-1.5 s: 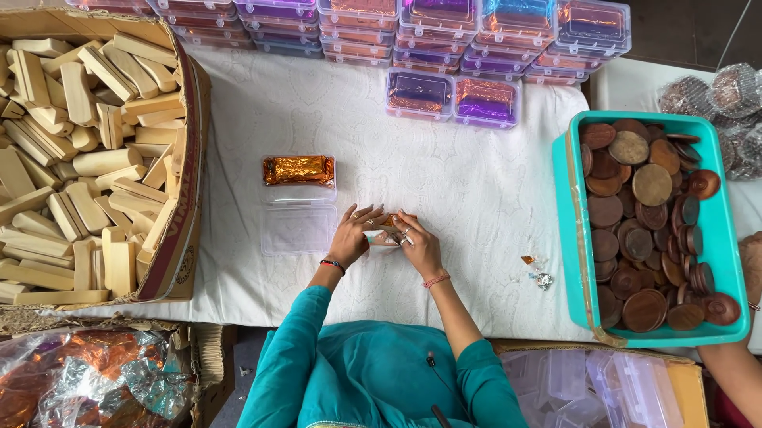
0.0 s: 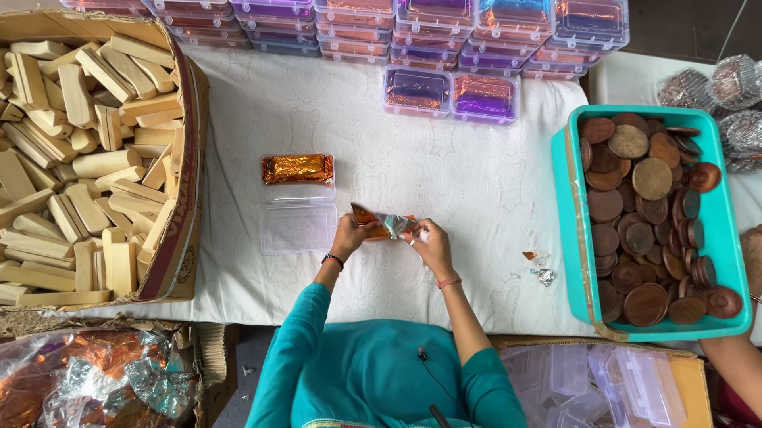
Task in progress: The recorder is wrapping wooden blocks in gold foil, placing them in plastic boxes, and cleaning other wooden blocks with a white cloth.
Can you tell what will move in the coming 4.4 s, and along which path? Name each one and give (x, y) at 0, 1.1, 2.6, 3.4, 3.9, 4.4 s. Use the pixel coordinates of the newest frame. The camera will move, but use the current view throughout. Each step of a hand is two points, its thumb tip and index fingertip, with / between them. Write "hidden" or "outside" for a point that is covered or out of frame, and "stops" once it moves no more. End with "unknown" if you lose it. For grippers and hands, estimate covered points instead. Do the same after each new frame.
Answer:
small white cloth: (419, 239) (418, 239) (417, 249) (418, 252) (417, 256) (416, 258)
left hand: (376, 223)/(374, 220) (363, 215)/(374, 220) (377, 231)/(378, 229) (382, 231)/(383, 222) (380, 227)/(381, 229) (385, 223)/(387, 221)

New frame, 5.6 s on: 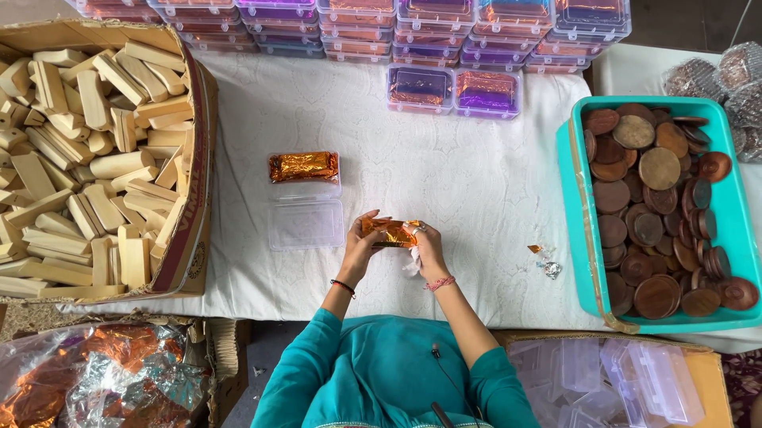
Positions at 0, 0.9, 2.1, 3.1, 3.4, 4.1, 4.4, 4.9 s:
gold foil-wrapped block: (389, 233) (344, 242) (285, 177) (291, 177) (291, 177) hidden hidden hidden
clear plastic box with hinged lid: (305, 200) (305, 200) (305, 200) (290, 189) (286, 161) (287, 161) (291, 167) (303, 249)
small white cloth: (412, 262) (404, 256) (307, 179) (333, 197) (339, 197) (341, 232) (342, 246) (344, 269)
left hand: (383, 231)/(377, 212) (331, 235)/(330, 232) (254, 232)/(257, 228) (255, 224)/(254, 214) (279, 178)/(265, 153) (283, 185)/(267, 159) (286, 189)/(263, 165) (276, 246)/(268, 221)
right hand: (406, 226)/(404, 228) (400, 224)/(396, 226) (293, 185)/(293, 168) (330, 191)/(325, 178) (343, 174)/(345, 163) (313, 156)/(317, 143) (319, 168)/(323, 155) (330, 265)/(341, 257)

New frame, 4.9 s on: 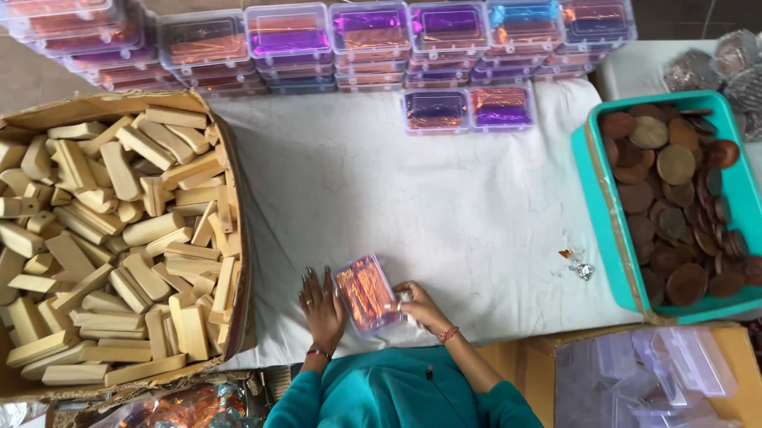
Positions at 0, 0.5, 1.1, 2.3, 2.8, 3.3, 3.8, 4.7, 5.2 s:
clear plastic box with hinged lid: (368, 294) (462, 207) (522, 106) (506, 103) stops
small white cloth: (404, 302) (483, 255) (494, 164) (414, 259) (407, 284) (412, 293) (410, 292) (411, 302) (416, 305)
pale wooden block: hidden hidden hidden hidden hidden hidden hidden (344, 245) (315, 250)
left hand: (339, 294)/(325, 270) (352, 306)/(334, 285) (352, 303)/(336, 283) (187, 389)/(171, 386) (168, 245)/(155, 241) (179, 243)/(165, 240) (208, 260)/(196, 239) (337, 263)/(327, 253) (164, 275)/(146, 264)
right hand: (391, 302)/(398, 290) (473, 227)/(472, 231) (499, 119)/(497, 125) (421, 245)/(414, 237) (412, 267)/(405, 258) (415, 274)/(408, 269) (414, 275)/(406, 269) (415, 285)/(404, 281) (417, 289)/(403, 286)

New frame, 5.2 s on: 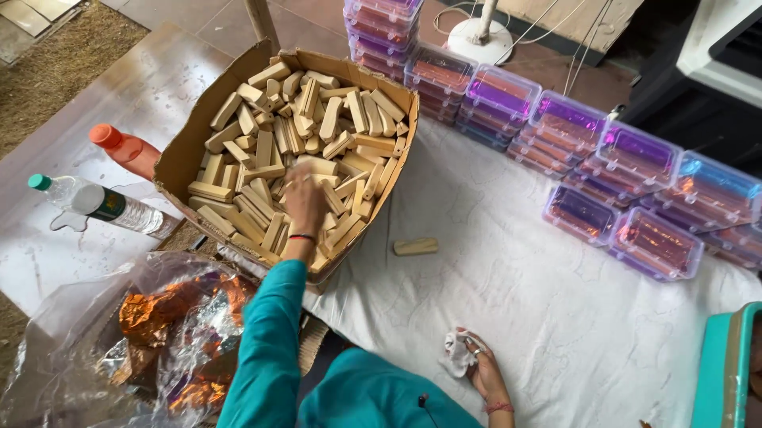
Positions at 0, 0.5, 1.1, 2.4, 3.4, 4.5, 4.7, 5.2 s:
small white cloth: (457, 353) (456, 352) (458, 352) (459, 347) (521, 311) (525, 279) (527, 278) (518, 287)
pale wooden block: hidden (358, 190) (413, 236) stops
pale wooden block: hidden hidden hidden hidden (455, 255) (510, 274) (509, 264) (510, 263)
left hand: (312, 185)/(310, 170) (352, 222)/(361, 209) (367, 181)/(368, 166) (345, 165)/(346, 145) (457, 242)/(465, 230) (503, 262)/(528, 252) (500, 257)/(517, 240) (505, 251)/(514, 233)
right hand: (468, 341)/(456, 330) (470, 341)/(458, 331) (471, 339)/(461, 329) (474, 331)/(456, 327) (543, 315)/(532, 299) (512, 306)/(522, 276) (507, 308)/(530, 278) (492, 326)/(519, 286)

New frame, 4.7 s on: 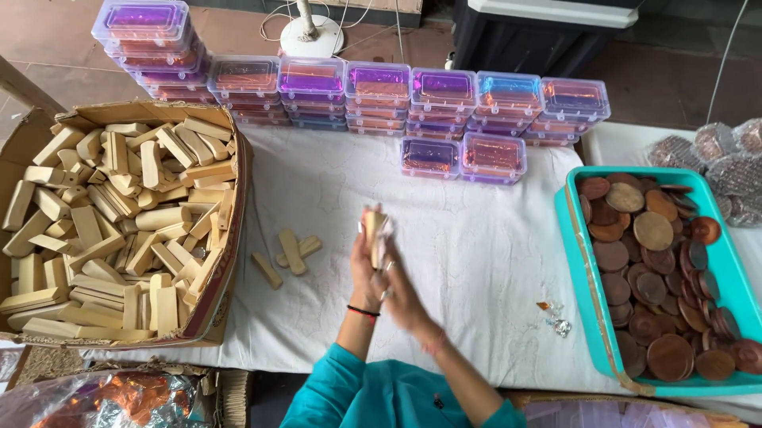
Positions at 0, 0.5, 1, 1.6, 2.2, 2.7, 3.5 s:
small white cloth: (385, 241) (380, 253) (372, 249) (405, 218) (373, 247) (387, 228) (404, 216)
pale wooden block: (373, 235) (372, 235) (366, 234) (393, 235) (373, 230) (385, 251) (390, 228)
left hand: (361, 234)/(370, 212) (361, 227)/(366, 207) (355, 229)/(358, 207) (385, 237)/(388, 211) (369, 234)/(365, 208) (378, 236)/(387, 212) (389, 242)/(387, 224)
right hand: (379, 275)/(389, 240) (370, 298)/(383, 251) (373, 286)/(380, 245) (383, 258)/(396, 221) (365, 287)/(373, 250) (373, 271)/(384, 232) (383, 261)/(399, 228)

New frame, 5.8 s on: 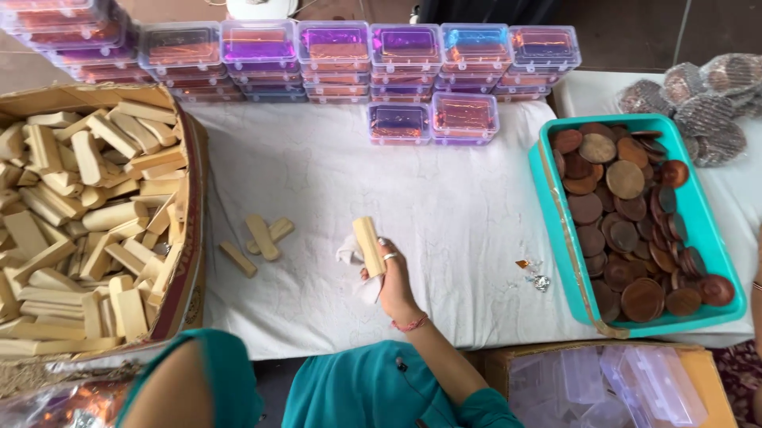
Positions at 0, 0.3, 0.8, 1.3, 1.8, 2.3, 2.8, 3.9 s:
small white cloth: (356, 262) (367, 216) (367, 203) (349, 241) (349, 236) (381, 217) (377, 213) (387, 239)
pale wooden block: (369, 246) (381, 224) (359, 223) (346, 215) (342, 217) (361, 232) (367, 243) (356, 244)
left hand: (47, 154)/outside (368, 229)/(359, 189) (334, 212)/(348, 186) (335, 217)/(335, 189) (332, 219)/(342, 195) (351, 224)/(362, 202) (355, 226)/(373, 211) (372, 237)/(365, 213)
right hand: (384, 241)/(368, 242) (391, 234)/(384, 215) (355, 241)/(361, 206) (364, 263)/(349, 246) (355, 265)/(351, 239) (374, 237)/(373, 221) (376, 233)/(374, 211) (405, 231)/(408, 212)

